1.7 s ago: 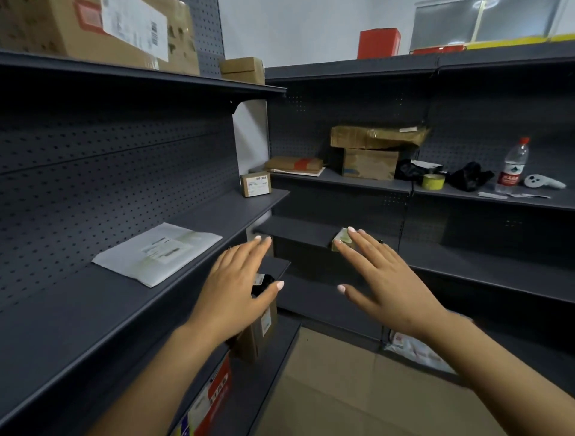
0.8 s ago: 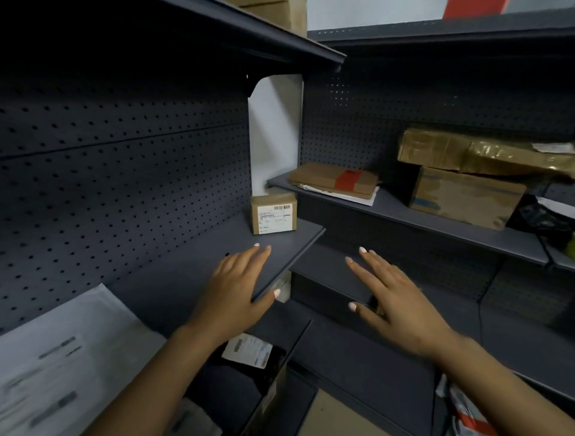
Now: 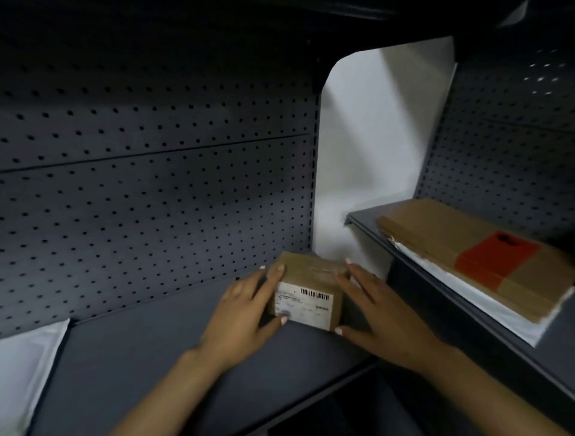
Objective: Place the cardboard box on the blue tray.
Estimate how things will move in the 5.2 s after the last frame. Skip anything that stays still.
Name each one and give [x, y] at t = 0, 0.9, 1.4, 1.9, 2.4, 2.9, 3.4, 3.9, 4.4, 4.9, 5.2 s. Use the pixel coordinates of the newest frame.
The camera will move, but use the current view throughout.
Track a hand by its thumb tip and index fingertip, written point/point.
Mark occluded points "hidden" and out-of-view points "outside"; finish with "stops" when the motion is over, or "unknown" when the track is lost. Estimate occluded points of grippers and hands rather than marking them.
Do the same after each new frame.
small cardboard box with large shipping label: [308, 291] [187, 334] outside hidden hidden hidden hidden hidden hidden hidden hidden
left hand: [289, 315]/[279, 262] [167, 372]/[139, 311] unknown
right hand: [336, 328]/[336, 267] [235, 361]/[213, 318] unknown

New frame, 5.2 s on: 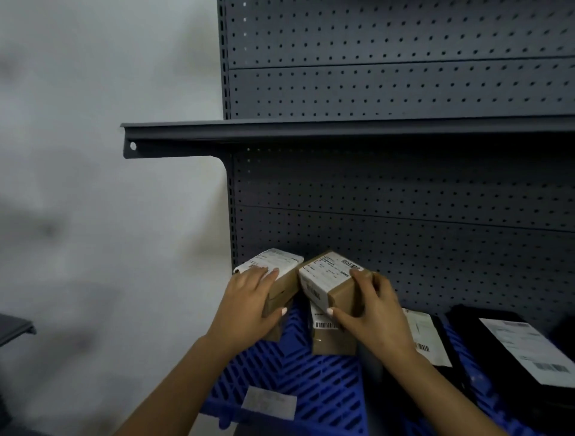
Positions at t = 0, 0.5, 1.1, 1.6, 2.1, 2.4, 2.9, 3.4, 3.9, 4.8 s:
left hand: [286, 308]/[275, 274] [287, 308]/[279, 275] [450, 421]/[430, 342] unknown
right hand: [329, 308]/[353, 267] [321, 304]/[351, 267] outside/[523, 364] unknown

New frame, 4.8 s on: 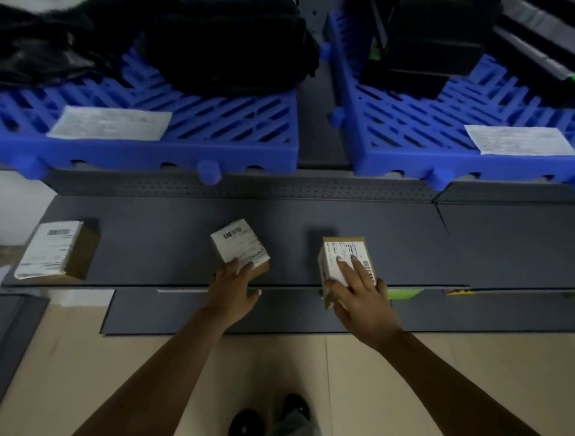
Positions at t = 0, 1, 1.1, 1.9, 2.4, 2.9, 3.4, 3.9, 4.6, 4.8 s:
small labeled cardboard box: [347, 267] [334, 277] [321, 280] hidden hidden hidden hidden outside outside outside
small cardboard box with white top label: [241, 248] [215, 277] [197, 288] hidden hidden hidden hidden hidden outside outside
left hand: [261, 287]/[250, 258] [244, 318]/[245, 294] [227, 339]/[230, 309] unknown
right hand: [334, 308]/[330, 283] [332, 329]/[320, 303] [321, 340]/[308, 317] unknown

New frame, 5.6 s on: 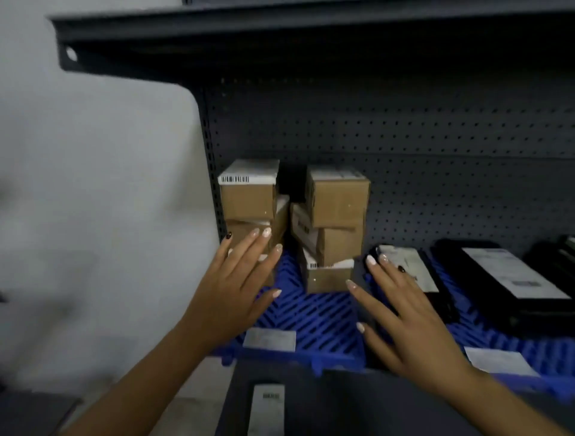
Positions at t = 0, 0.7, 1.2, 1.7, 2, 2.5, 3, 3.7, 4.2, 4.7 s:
small cardboard box with white barcode label: [267, 410] [267, 410] [267, 410] [272, 418] [270, 430] outside outside [307, 332] [336, 206] [337, 172]
left hand: [279, 282]/[275, 242] outside outside/[242, 430] outside/[249, 410] outside/[248, 428] outside outside outside/[216, 409] [326, 261]/[304, 191] [329, 199]/[304, 141]
right hand: [359, 319]/[350, 276] outside outside/[286, 427] outside/[279, 414] outside/[280, 425] outside outside outside [373, 274]/[396, 194] [365, 203]/[392, 140]

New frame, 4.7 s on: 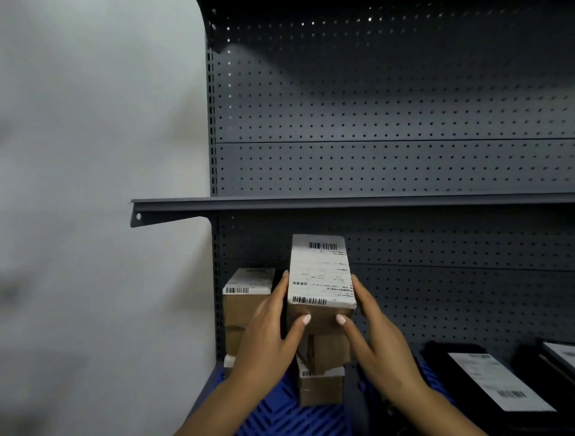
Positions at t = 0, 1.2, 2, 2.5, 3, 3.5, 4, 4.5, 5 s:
small cardboard box with white barcode label: [321, 282] [237, 390] [246, 398] [231, 385] [231, 385] hidden hidden hidden hidden
left hand: [310, 313]/[291, 267] outside/[207, 395] [216, 429]/[218, 390] [263, 429]/[270, 375] outside unknown
right hand: [337, 318]/[352, 269] [248, 410]/[247, 371] [276, 397]/[282, 362] outside/[319, 392] outside unknown

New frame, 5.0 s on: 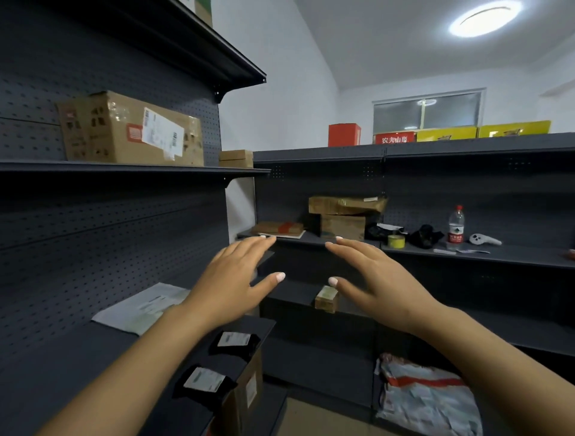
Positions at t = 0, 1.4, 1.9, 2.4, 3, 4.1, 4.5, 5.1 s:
taped cardboard box with small label: [236, 159] [236, 159] [236, 159] [239, 161] [253, 156] [219, 295] [146, 423] hidden
left hand: [289, 271]/[277, 229] [271, 177]/[264, 159] [258, 163]/[251, 146] [254, 161]/[250, 144] [264, 166]/[265, 146] [265, 299]/[250, 277] [222, 407]/[185, 398] unknown
right hand: [329, 278]/[323, 236] [289, 181]/[285, 168] [264, 166]/[261, 151] [253, 162]/[252, 145] [272, 167]/[278, 147] [257, 285]/[251, 254] [209, 376]/[191, 343] unknown

